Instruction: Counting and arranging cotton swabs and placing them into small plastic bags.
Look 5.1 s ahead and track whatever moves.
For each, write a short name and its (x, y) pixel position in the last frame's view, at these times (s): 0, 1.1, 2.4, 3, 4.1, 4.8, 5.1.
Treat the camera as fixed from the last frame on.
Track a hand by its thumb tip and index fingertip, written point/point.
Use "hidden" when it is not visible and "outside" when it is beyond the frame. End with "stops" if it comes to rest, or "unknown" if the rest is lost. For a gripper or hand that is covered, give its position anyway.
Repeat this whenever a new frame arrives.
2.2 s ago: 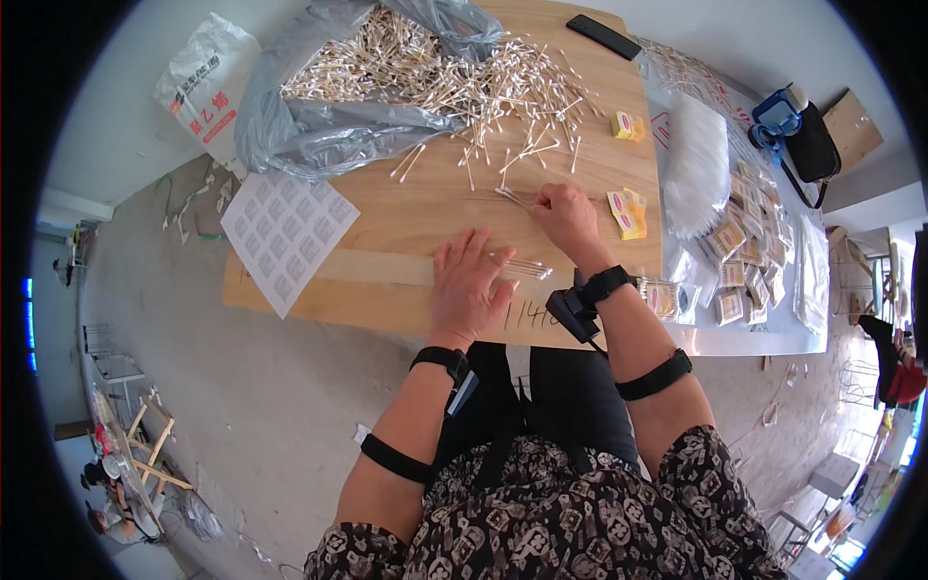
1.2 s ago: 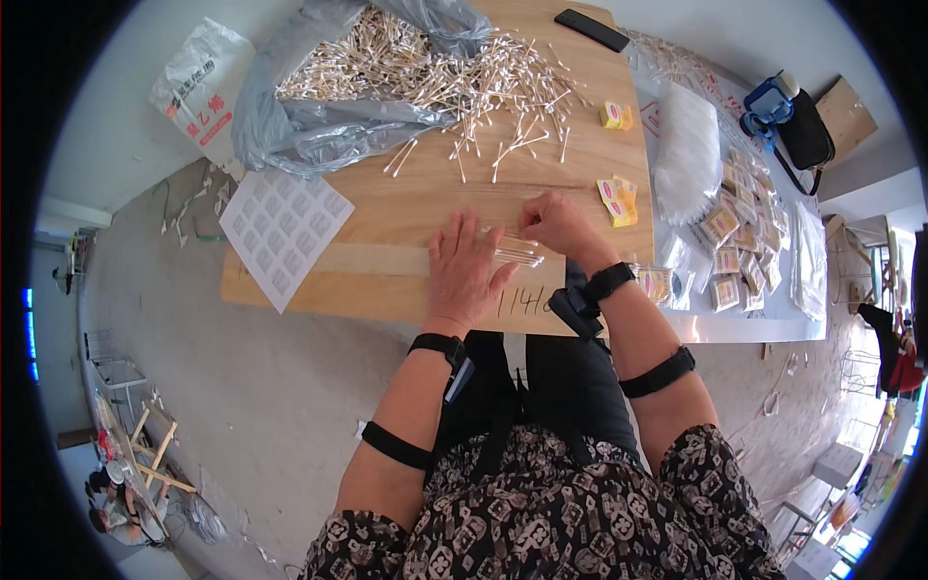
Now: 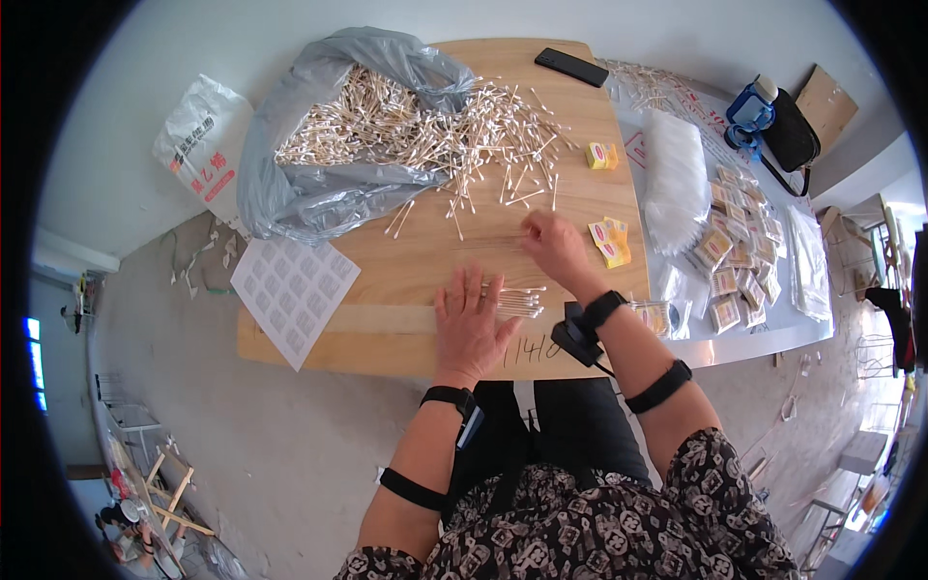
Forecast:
row of aligned cotton swabs: (518, 302) (516, 302) (542, 326) (535, 309) (539, 320) stops
small bunch of cotton swabs: (516, 190) (508, 248) hidden hidden hidden hidden hidden
left hand: (514, 317)/(497, 276) (512, 318)/(498, 277) (553, 337)/(527, 292) (507, 289)/(484, 259) (516, 301)/(495, 270) (542, 339)/(527, 294) (545, 338)/(526, 294)
right hand: (523, 243)/(524, 238) (519, 241)/(519, 239) (542, 290)/(542, 287) (567, 286)/(565, 266) (573, 292)/(568, 272) (558, 331)/(549, 301) (551, 342)/(549, 302)

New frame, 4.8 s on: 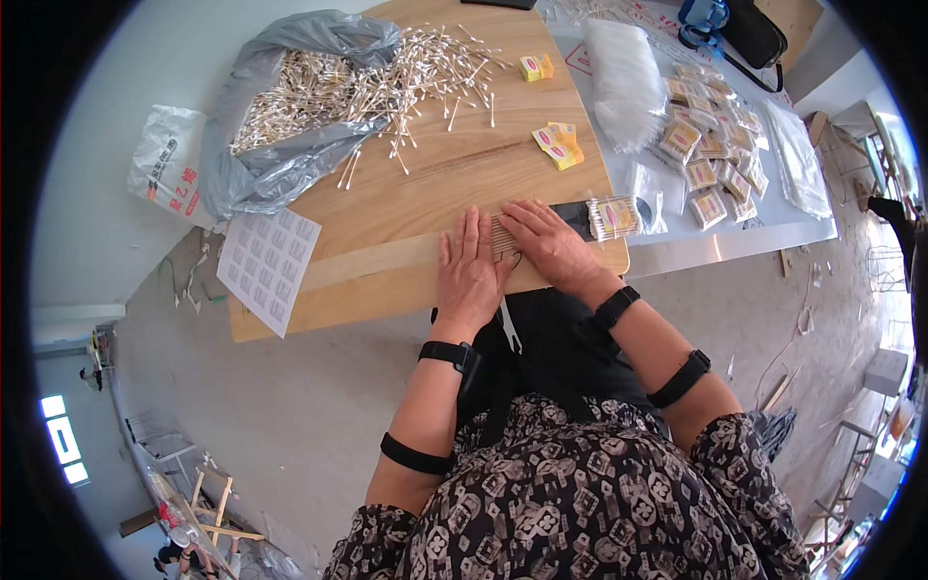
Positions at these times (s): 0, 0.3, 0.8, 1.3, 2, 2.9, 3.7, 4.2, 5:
row of aligned cotton swabs: (502, 238) (502, 238) (507, 241) (510, 242) (576, 220) (581, 223) hidden hidden hidden
small labeled bag of cotton swabs: (613, 217) (613, 217) (613, 217) (613, 217) (606, 217) (622, 215) (628, 214) (629, 213) (644, 212)
left hand: (508, 258)/(483, 215) (510, 257)/(483, 215) (519, 267)/(492, 223) (524, 268)/(494, 221) (580, 265)/(563, 213) (572, 202)/(548, 178) (584, 207)/(573, 193) (579, 208)/(566, 196) (586, 200)/(572, 196)
right hand: (521, 247)/(505, 217) (518, 260)/(507, 219) (520, 257)/(509, 220) (519, 262)/(513, 215) (605, 226)/(607, 193) (625, 195)/(617, 191) (635, 216)/(637, 203) (621, 213)/(616, 190) (615, 201)/(616, 188)

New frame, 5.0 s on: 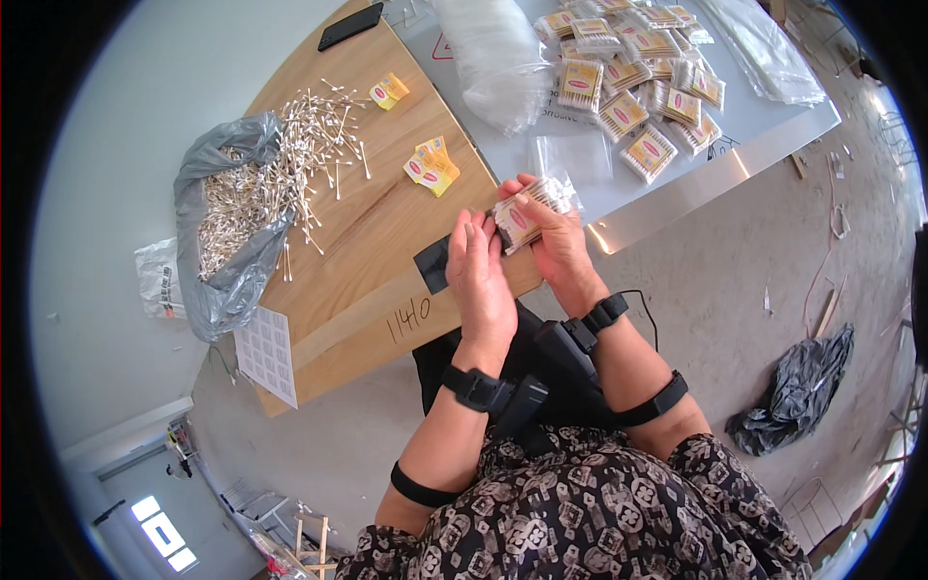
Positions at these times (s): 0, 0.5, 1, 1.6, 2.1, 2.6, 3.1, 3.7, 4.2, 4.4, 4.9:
small labeled bag of cotton swabs: (529, 212) (532, 210) (533, 208) (545, 203) (551, 201) (548, 202) (552, 201) (605, 196) (547, 244) (493, 259) (427, 297)
left hand: (459, 227)/(470, 211) (474, 240)/(490, 224) (457, 240)/(482, 220) (444, 224)/(484, 209) (461, 220)/(494, 207) (469, 217)/(496, 210) (463, 221)/(495, 207) (483, 218)/(499, 208) (521, 259)/(532, 233) (466, 271)/(465, 266) (415, 303)/(415, 298)
right hand: (516, 198)/(521, 177) (519, 197)/(522, 178) (518, 199)/(523, 178) (522, 200)/(524, 179) (522, 199)/(525, 180) (524, 196)/(525, 180) (526, 195)/(526, 180) (588, 176)/(579, 169) (554, 209)/(530, 212) (512, 225)/(477, 249) (436, 298)/(429, 283)

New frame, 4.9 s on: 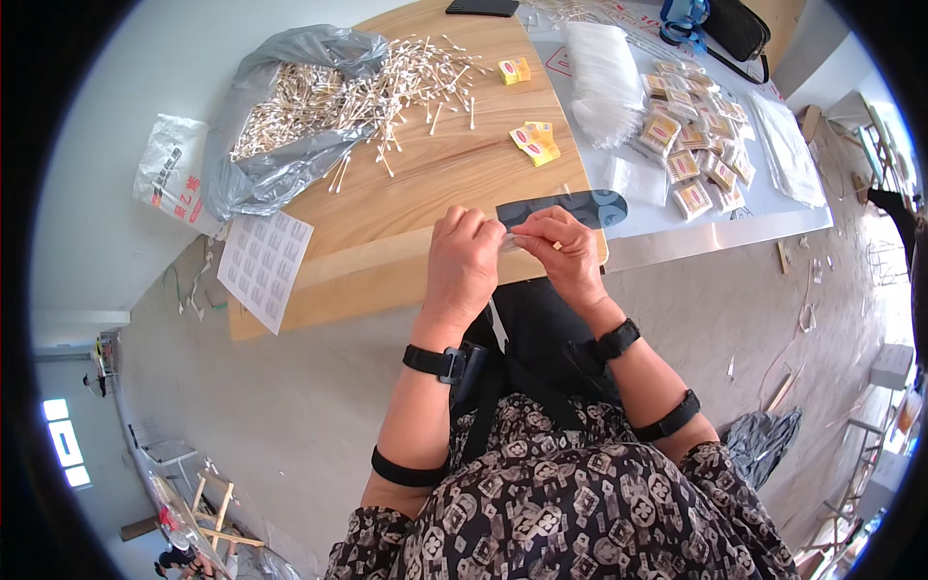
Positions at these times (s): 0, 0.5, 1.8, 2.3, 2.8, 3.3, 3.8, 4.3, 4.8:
left hand: (494, 243)/(498, 237) (491, 229)/(495, 223) (492, 241)/(493, 244) (494, 240)/(494, 232) (490, 243)/(478, 243) (484, 243)/(486, 236) (486, 245)/(482, 239) (490, 242)/(478, 245) (479, 236)/(471, 244)
right hand: (517, 244)/(516, 228) (515, 228)/(516, 219) (511, 240)/(510, 239) (508, 235)/(511, 234) (513, 243)/(516, 242) (514, 241)/(517, 240) (511, 242)/(514, 239) (504, 240)/(507, 234) (525, 231)/(536, 229)

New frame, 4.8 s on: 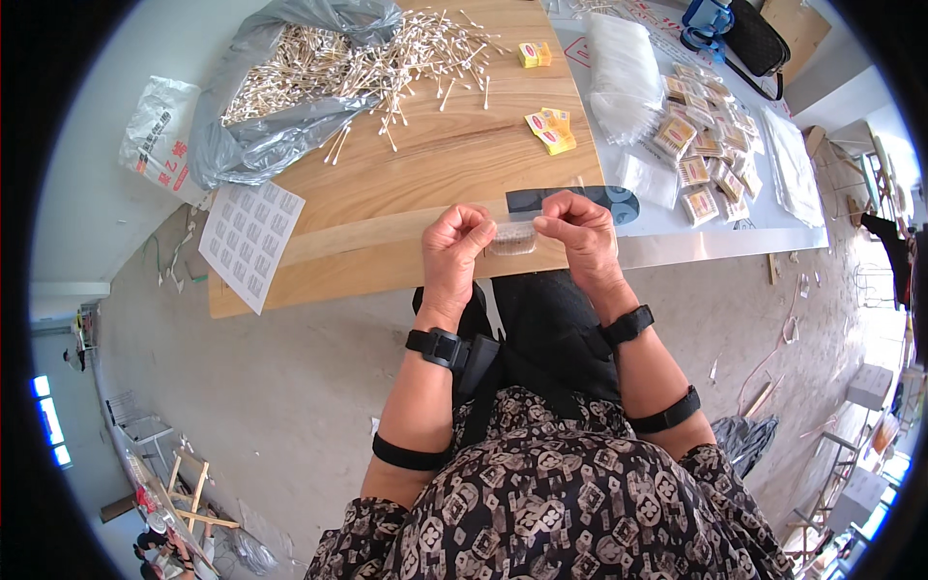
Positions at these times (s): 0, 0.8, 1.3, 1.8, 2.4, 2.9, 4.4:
small labeled bag of cotton swabs: (513, 236) (506, 241) (505, 242) (491, 237) (492, 252) (492, 251) (503, 284)
left hand: (490, 221)/(480, 229) (503, 229)/(503, 226) (512, 235)/(502, 231) (488, 267)/(479, 266) (486, 281)/(490, 285) (483, 275)/(480, 280) (525, 301)/(512, 264)
right hand: (538, 221)/(550, 220) (516, 227)/(515, 224) (512, 236)/(515, 232) (536, 249)/(528, 268) (504, 280)/(503, 289) (506, 278)/(511, 291) (507, 286)/(505, 285)

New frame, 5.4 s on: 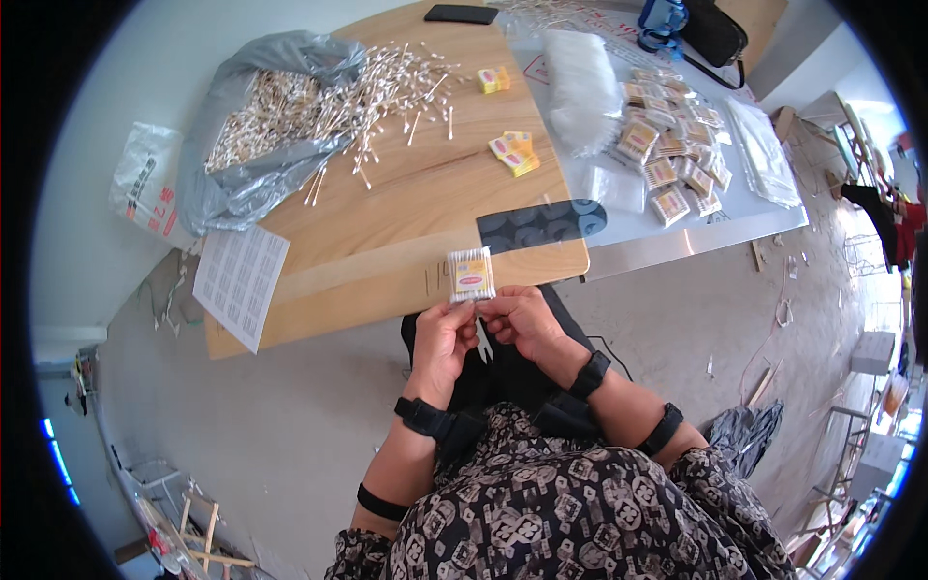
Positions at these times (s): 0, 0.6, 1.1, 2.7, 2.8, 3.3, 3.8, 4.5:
small labeled bag of cotton swabs: (471, 275) (513, 241) (640, 142) stops
small empty clear plastic bag: hidden hidden (602, 191) (606, 210) (580, 229) (543, 252) (546, 259) (552, 269)
left hand: (470, 300)/(470, 303) (468, 275)/(457, 288) (451, 257)/(440, 271) (517, 250)/(514, 260) (559, 249)/(554, 255) (551, 273)/(545, 285) (551, 283)/(547, 295) (548, 268)/(550, 262)
right hand: (484, 302)/(488, 307) (532, 265)/(549, 269) (612, 181)/(620, 189) (609, 235)/(613, 238) (587, 255)/(595, 258) (553, 269)/(551, 273) (555, 275)/(552, 289) (558, 282)/(569, 288)

